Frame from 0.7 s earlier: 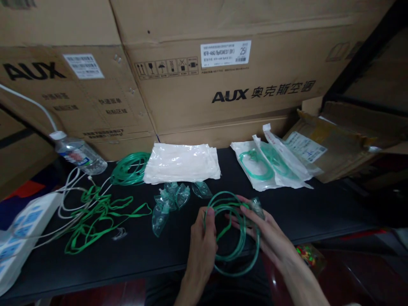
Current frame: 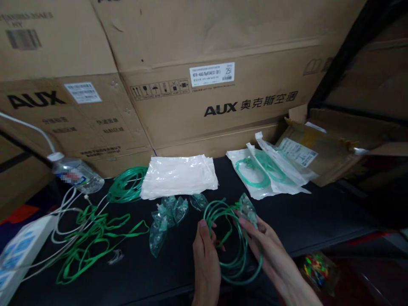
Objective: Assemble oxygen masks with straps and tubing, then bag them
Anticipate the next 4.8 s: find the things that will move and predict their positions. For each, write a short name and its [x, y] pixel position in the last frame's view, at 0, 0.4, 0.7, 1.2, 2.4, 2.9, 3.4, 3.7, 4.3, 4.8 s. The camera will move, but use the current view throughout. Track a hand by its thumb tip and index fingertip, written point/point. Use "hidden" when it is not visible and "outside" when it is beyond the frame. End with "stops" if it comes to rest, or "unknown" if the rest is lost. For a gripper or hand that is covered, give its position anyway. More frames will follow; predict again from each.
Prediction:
green oxygen mask with coiled tubing and strap: [235, 238] [234, 232] [237, 231] [240, 229] [242, 220] [242, 221] [239, 229] [247, 238] [292, 295] [280, 289]
white and clear packaging pouch: [179, 176] [179, 176] [179, 176] [179, 176] [179, 176] [182, 176] [175, 172] [176, 166] [200, 211] [198, 203]
left hand: [203, 220]/[215, 229] [206, 221]/[216, 230] [211, 219]/[221, 232] [220, 214]/[226, 228] [145, 175]/[141, 172] [151, 168]/[146, 164] [143, 161]/[139, 159] [137, 154]/[137, 156] [183, 247]/[182, 248] [238, 242]/[225, 217]
right hand: [242, 218]/[239, 211] [236, 203]/[240, 207] [241, 203]/[237, 200] [237, 204]/[234, 200] [236, 193]/[233, 194] [236, 193]/[234, 194] [238, 188]/[231, 192] [247, 191]/[236, 193] [291, 268]/[264, 253] [273, 261]/[258, 253]

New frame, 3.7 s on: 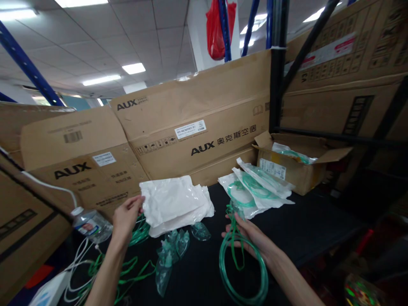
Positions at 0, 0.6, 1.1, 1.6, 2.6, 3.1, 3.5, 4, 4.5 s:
green oxygen mask with coiled tubing and strap: [241, 258] [281, 304] [272, 301] [288, 297] outside outside outside outside [246, 305]
white and clear packaging pouch: [171, 201] [196, 236] [193, 229] [195, 231] [203, 226] [198, 225] [199, 220] [199, 225] [213, 221]
left hand: [143, 197]/[142, 198] [185, 275]/[186, 280] [226, 258]/[213, 237] [207, 261]/[222, 248] [215, 261]/[223, 248] [206, 246]/[211, 240] [212, 263]/[220, 255] [217, 262]/[226, 255] [212, 272]/[214, 259]
right hand: [232, 212]/[227, 216] [270, 273]/[258, 270] [258, 272]/[253, 272] [275, 267]/[268, 268] [250, 283]/[240, 283] [219, 277]/[218, 267] [222, 258]/[222, 257] [218, 261]/[218, 262] [218, 253]/[218, 255]

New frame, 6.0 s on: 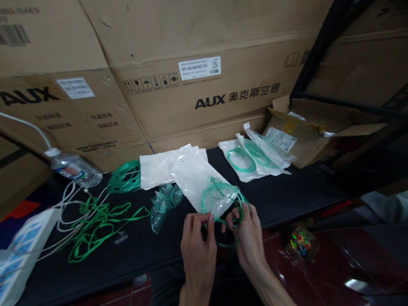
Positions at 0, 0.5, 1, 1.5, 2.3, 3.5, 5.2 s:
green oxygen mask with coiled tubing and strap: [223, 209] [215, 202] [217, 198] [218, 205] [219, 211] [215, 185] [239, 159]
white and clear packaging pouch: [204, 183] [202, 181] [198, 183] [200, 183] [198, 180] [218, 184] [237, 159]
left hand: [209, 219]/[211, 220] [199, 209]/[200, 211] [206, 218]/[209, 219] [204, 217]/[206, 219] [218, 206]/[225, 201] [230, 215]/[237, 218] [243, 153]/[237, 149]
right hand: [241, 197]/[240, 209] [232, 213]/[224, 220] [235, 210]/[229, 209] [233, 226]/[235, 243] [233, 214]/[237, 213] [225, 213]/[222, 213] [304, 169]/[312, 159]

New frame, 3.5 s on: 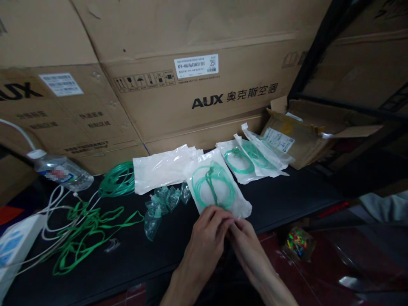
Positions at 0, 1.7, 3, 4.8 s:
green oxygen mask with coiled tubing and strap: [213, 188] [237, 161] [229, 158] [230, 167]
white and clear packaging pouch: [215, 187] [235, 161] [230, 160] [230, 168]
left hand: [228, 221]/[236, 223] [242, 154]/[235, 150] [247, 164]/[240, 165] [200, 216]/[207, 206]
right hand: [223, 219]/[221, 217] [304, 171]/[311, 161] [254, 158]/[258, 152] [227, 195]/[220, 188]

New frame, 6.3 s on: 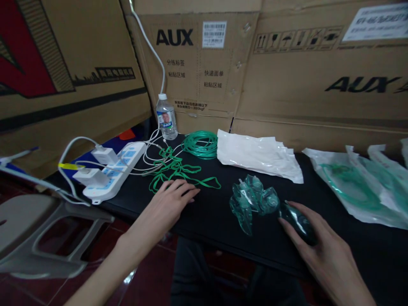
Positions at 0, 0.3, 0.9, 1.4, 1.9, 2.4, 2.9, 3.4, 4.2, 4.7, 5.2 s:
translucent green oxygen mask: [297, 222] [315, 237] [302, 226] [314, 228] [297, 228] [305, 221] [318, 221] [315, 246] [375, 283] [398, 300] outside
small metal nose clip: hidden hidden hidden hidden hidden hidden hidden [291, 217] [330, 249] [339, 267] [360, 275]
left hand: [190, 197]/[200, 191] [193, 191]/[200, 189] [246, 198]/[239, 194] [277, 201]/[262, 199] [284, 204]/[268, 202] [269, 202]/[259, 198] [267, 202]/[260, 199] [297, 210]/[279, 210] [348, 250]/[314, 238] [351, 255]/[317, 249] [393, 282]/[337, 264]
right hand: [286, 223]/[287, 206] [297, 233]/[294, 218] [295, 226]/[274, 206] [323, 229]/[292, 202] [307, 250]/[288, 219] [316, 215]/[298, 203] [317, 231]/[298, 201] [314, 245]/[297, 243] [367, 298]/[337, 270] outside/[355, 283] outside

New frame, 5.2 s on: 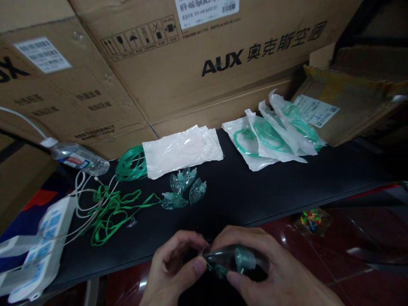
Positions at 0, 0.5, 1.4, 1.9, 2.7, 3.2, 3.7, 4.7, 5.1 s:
translucent green oxygen mask: [229, 261] [223, 248] [222, 249] [225, 240] [231, 239] [232, 236] [233, 235] [233, 238] [236, 240]
small metal nose clip: [203, 254] [199, 246] [207, 243] [211, 234] [218, 233] [218, 230] [223, 229] [221, 232] [224, 234]
left hand: [208, 255]/[203, 247] [199, 251]/[199, 244] [201, 248]/[201, 242] [206, 236]/[204, 231] [213, 236]/[209, 227] [214, 232]/[208, 226] [216, 230]/[214, 223] [220, 235]/[214, 226] [219, 237]/[220, 231]
right hand: [228, 277]/[213, 266] [227, 267]/[202, 252] [221, 253]/[216, 239] [217, 250]/[216, 234] [226, 240]/[222, 230] [227, 238]/[235, 223] [229, 241]/[233, 232] [226, 245]/[227, 236] [231, 244]/[231, 237]

